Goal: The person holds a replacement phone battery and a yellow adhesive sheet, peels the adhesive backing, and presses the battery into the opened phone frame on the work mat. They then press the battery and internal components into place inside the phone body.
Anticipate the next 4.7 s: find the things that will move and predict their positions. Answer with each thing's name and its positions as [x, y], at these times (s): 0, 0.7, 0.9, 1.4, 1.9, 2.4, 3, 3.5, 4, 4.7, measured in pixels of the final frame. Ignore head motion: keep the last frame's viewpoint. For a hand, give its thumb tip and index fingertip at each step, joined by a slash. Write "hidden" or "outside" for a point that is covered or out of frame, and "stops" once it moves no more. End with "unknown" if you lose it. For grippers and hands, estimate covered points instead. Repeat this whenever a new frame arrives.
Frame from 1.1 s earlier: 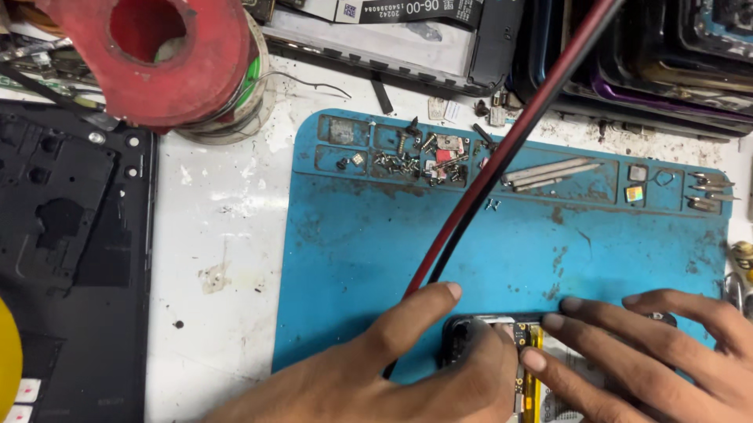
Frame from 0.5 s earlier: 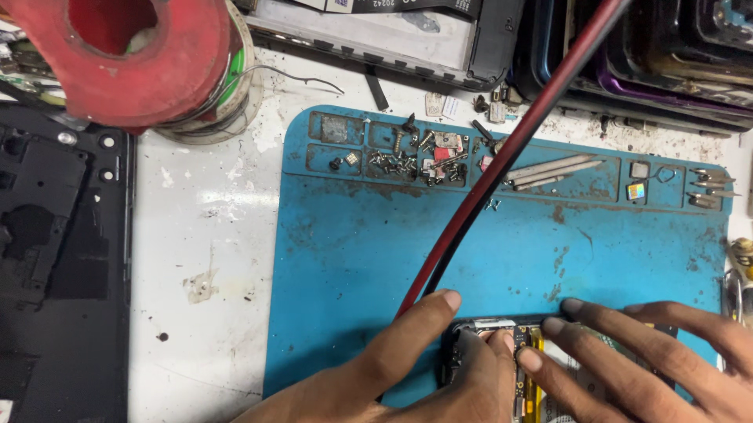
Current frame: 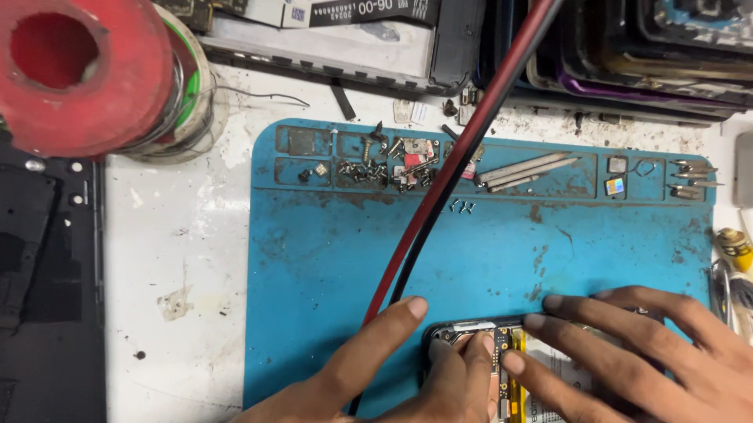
left hand: [431, 382]/[476, 363] [447, 397]/[480, 364] [449, 412]/[487, 374] [441, 415]/[482, 376] outside/[478, 380] outside/[467, 386] outside/[466, 387] outside/[469, 388] outside/[479, 383] outside/[476, 395]
right hand: [555, 374]/[508, 355] [548, 404]/[504, 349] [565, 406]/[510, 366] [564, 414]/[508, 367] outside/[517, 355] outside/[513, 359] [554, 421]/[505, 396] [547, 419]/[498, 398] [539, 413]/[492, 413] outside/[509, 374]

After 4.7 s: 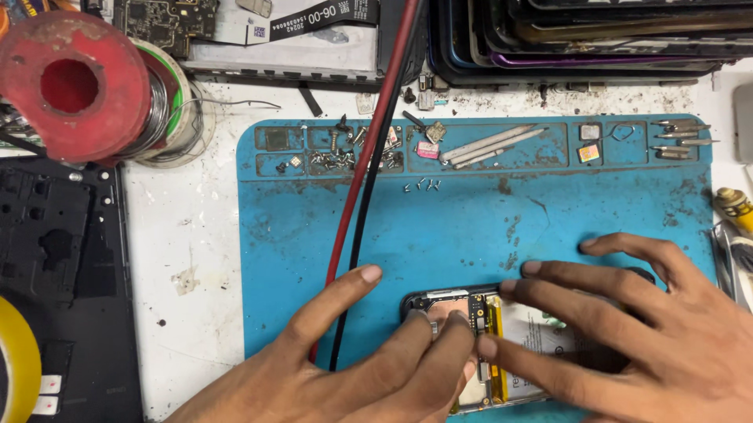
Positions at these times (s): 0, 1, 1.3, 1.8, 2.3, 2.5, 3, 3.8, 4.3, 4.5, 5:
left hand: [421, 388]/[457, 352] [405, 401]/[444, 356] [405, 413]/[443, 356] [404, 421]/[450, 352] [415, 410]/[414, 389] [423, 412]/[425, 388] outside/[421, 391] outside/[439, 364] outside/[448, 356] outside/[441, 361] outside/[429, 369]
right hand: [555, 416]/[493, 335] outside/[469, 318] outside/[457, 316] [516, 403]/[447, 309] outside/[456, 365] outside/[449, 362] outside/[444, 361] outside/[505, 380] outside/[481, 394] outside/[476, 391] outside/[461, 379]

